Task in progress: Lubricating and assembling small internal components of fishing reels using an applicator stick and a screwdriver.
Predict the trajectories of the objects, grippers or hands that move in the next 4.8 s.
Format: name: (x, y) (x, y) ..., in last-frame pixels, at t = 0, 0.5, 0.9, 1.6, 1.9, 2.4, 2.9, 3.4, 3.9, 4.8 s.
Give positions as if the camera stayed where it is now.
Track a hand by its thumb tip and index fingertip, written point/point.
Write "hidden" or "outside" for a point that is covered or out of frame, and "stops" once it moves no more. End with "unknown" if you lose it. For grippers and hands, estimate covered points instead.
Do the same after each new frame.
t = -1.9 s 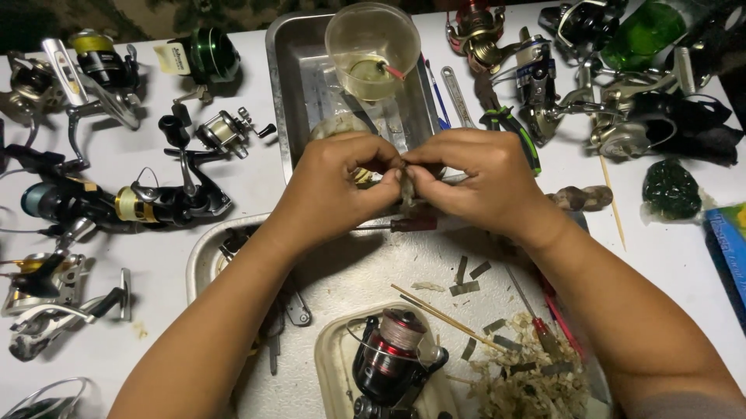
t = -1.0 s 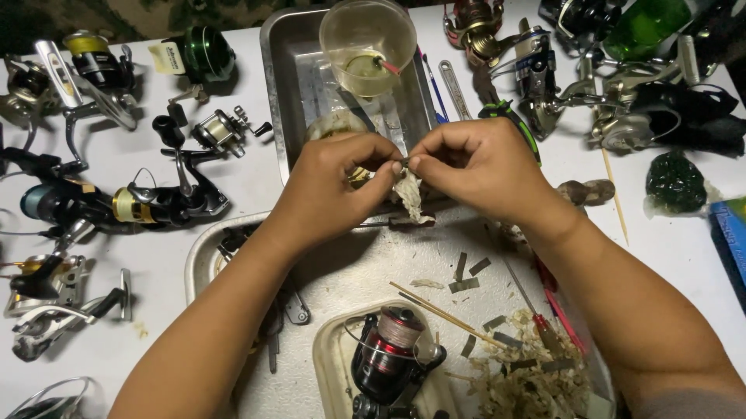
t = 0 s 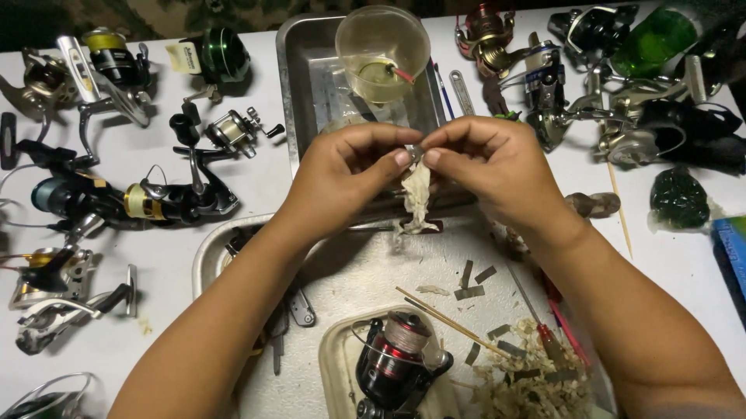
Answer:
small round metal bearing: (414, 152) hidden hidden hidden hidden hidden hidden hidden (426, 169) (450, 184)
crumpled white tissue scrap: (416, 196) (427, 221) (443, 235) (476, 272) stops
dark-tipped wooden stick: (455, 326) (455, 326) (455, 326) (432, 313) (444, 291) (455, 269) (440, 272) (477, 296) stops
thin wooden stick: (437, 312) (437, 312) (437, 312) (437, 312) (437, 312) (437, 312) (437, 312) (486, 173) (519, 129) (555, 155)
left hand: (407, 155)/(417, 136) (386, 137)/(399, 120) (392, 142)/(392, 133) (389, 135)/(386, 119) (380, 127)/(385, 112) (388, 135)/(388, 126) (387, 138)/(388, 128) (405, 155)/(411, 136) (421, 170)/(425, 157) (446, 191)/(449, 154)
right hand: (428, 153)/(426, 143) (422, 191)/(407, 192) (455, 228)/(431, 219) (443, 328)/(460, 323) (460, 310)/(457, 318) (473, 291)/(462, 292) (442, 313)/(454, 315) (483, 198)/(467, 155) (497, 148)/(493, 130) (518, 172)/(537, 157)

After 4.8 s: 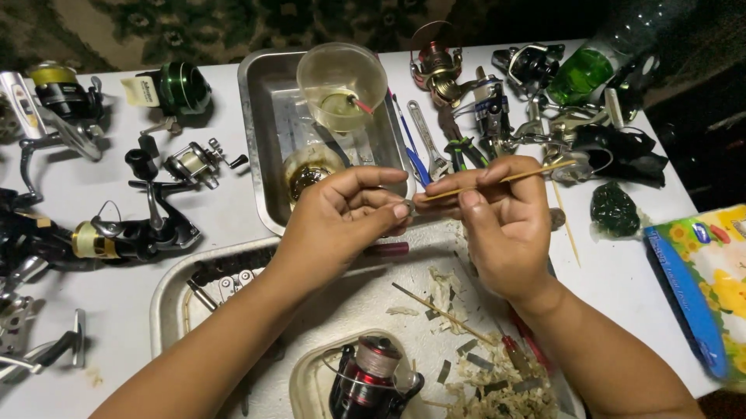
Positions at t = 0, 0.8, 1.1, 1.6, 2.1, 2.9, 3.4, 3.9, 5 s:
small round metal bearing: (409, 208) hidden hidden hidden hidden hidden (396, 194) stops
thin wooden stick: (495, 182) (404, 287) (408, 341) stops
thin wooden stick: hidden hidden hidden hidden (450, 344) (452, 113) (468, 157) (472, 182) (468, 183)
left hand: (405, 215)/(407, 180) (344, 160)/(349, 153) (335, 150)/(338, 149) (344, 147)/(334, 166) (336, 151)/(335, 160) (364, 173)/(369, 150) (389, 195)/(383, 155) (394, 204)/(386, 153) (397, 204)/(388, 163)
right hand: (468, 196)/(483, 182) (437, 276)/(419, 255) (480, 299)/(473, 289) (420, 381)/(434, 375) (485, 311)/(468, 302) (435, 146)/(429, 132) (437, 174)/(446, 161) (430, 189)/(442, 182) (431, 191)/(439, 186)

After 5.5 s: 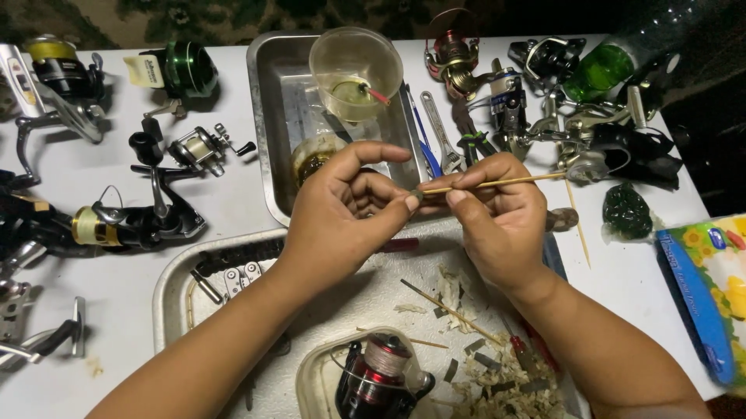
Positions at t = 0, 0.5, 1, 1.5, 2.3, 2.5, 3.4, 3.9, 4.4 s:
left hand: (415, 204)/(408, 160) (416, 204)/(407, 158) (414, 204)/(407, 158) (413, 205)/(407, 160) (406, 192)/(414, 175) (404, 189)/(412, 175) (405, 191)/(405, 165) stops

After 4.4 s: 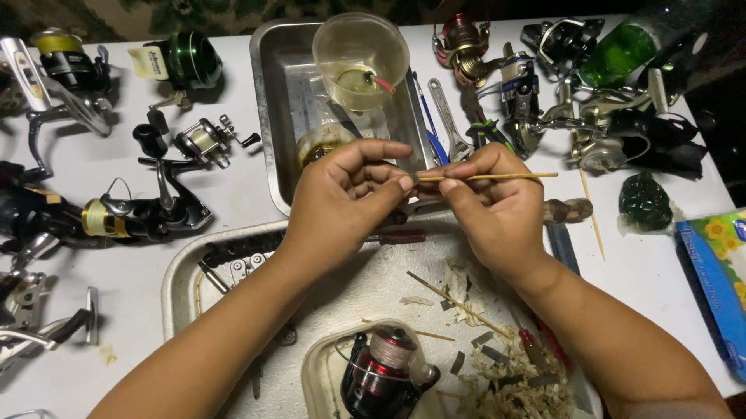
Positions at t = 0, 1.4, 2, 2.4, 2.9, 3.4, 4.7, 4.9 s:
small round metal bearing: (413, 179) (415, 178) (381, 151) (412, 177) (426, 183) (424, 190) (424, 196) (424, 197)
thin wooden stick: (487, 177) (488, 170) (407, 238) (393, 291) stops
left hand: (410, 183)/(410, 154) (414, 185)/(413, 160) (380, 158)/(377, 133) (407, 186)/(402, 159) (416, 190)/(416, 172) (419, 194)/(420, 189) (423, 205)/(419, 200) (424, 203)/(419, 200)
right hand: (446, 180)/(457, 179) (452, 180)/(460, 173) (429, 249)/(393, 236) (425, 197)/(421, 169) (430, 190)/(428, 174) (425, 199)/(429, 182) (425, 210)/(433, 193) (428, 209)/(435, 190)

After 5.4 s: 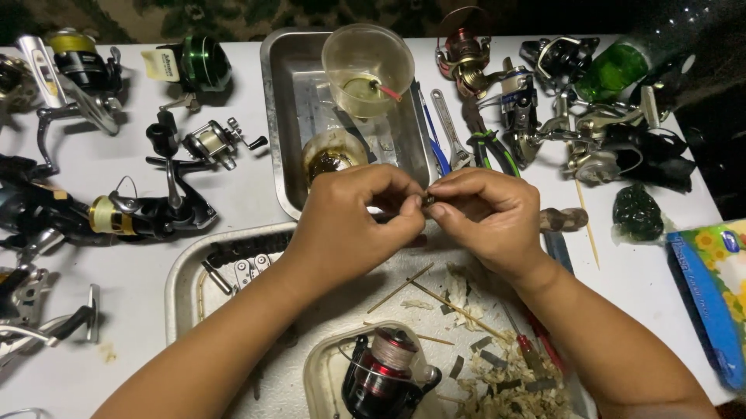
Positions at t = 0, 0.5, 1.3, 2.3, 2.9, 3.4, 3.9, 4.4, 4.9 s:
small round metal bearing: (427, 200) (433, 197) hidden hidden (369, 273) stops
crumpled white tissue scrap: (457, 287) (457, 287) (457, 287) (457, 287) (457, 287) (457, 287) (457, 287) (462, 299) (486, 293)
dark-tipped wooden stick: (458, 311) (458, 311) (458, 311) (458, 311) (458, 311) (458, 311) (458, 311) (458, 311) (456, 295)
tiny metal reel part: hidden (402, 187) (375, 167) hidden (389, 185) (403, 184) hidden hidden hidden
left hand: (420, 198)/(418, 198) (391, 182)/(400, 181) (362, 170)/(370, 174) (364, 167)/(350, 186) (382, 183)/(381, 189) (396, 185)/(404, 176) (342, 124)/(349, 135) (357, 138)/(357, 144) (352, 133)/(349, 142)
right hand: (430, 208)/(436, 192) (438, 200)/(430, 185) (391, 250)/(378, 248) (371, 281)/(357, 274) (398, 191)/(394, 182) (408, 181)/(395, 182) (462, 186)/(453, 174) (467, 297)/(455, 286) (504, 287)/(495, 280)

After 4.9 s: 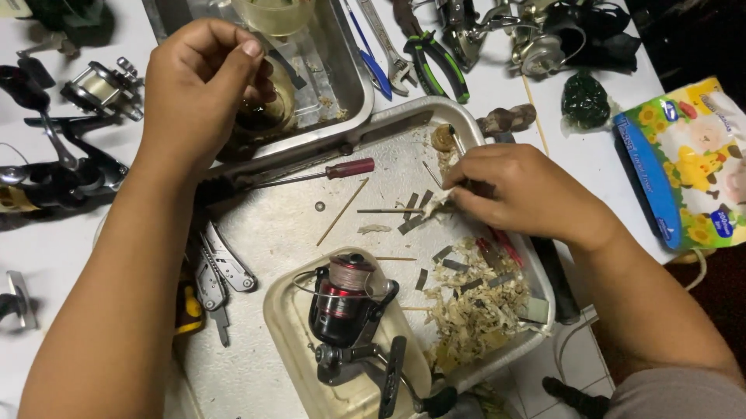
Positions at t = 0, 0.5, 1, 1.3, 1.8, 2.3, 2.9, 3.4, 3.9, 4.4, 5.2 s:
crumpled white tissue scrap: (438, 204) (398, 229) stops
dark-tipped wooden stick: (408, 211) (411, 228) stops
stained beige tissue wad: hidden hidden hidden hidden (411, 167) (314, 96) (332, 101) (337, 96) (339, 101) (339, 100) (330, 108)
left hand: (257, 46)/(257, 58) (269, 55)/(270, 62) (263, 57)/(265, 62) (267, 58)/(266, 63) (280, 62)/(280, 63) (295, 65)/(305, 59) (319, 80)/(327, 61) (321, 81)/(320, 60) (318, 78)/(316, 67) (307, 76)/(315, 70) (312, 82)/(319, 82)
right hand: (454, 194)/(446, 189) (414, 228)/(394, 223) (455, 301)/(446, 294) (460, 319)/(462, 315) (426, 164)/(419, 151) (306, 68)/(305, 52) (326, 72)/(328, 70) (334, 72)/(330, 68) (335, 69)/(321, 63) (342, 81)/(334, 61) (325, 84)/(325, 77)

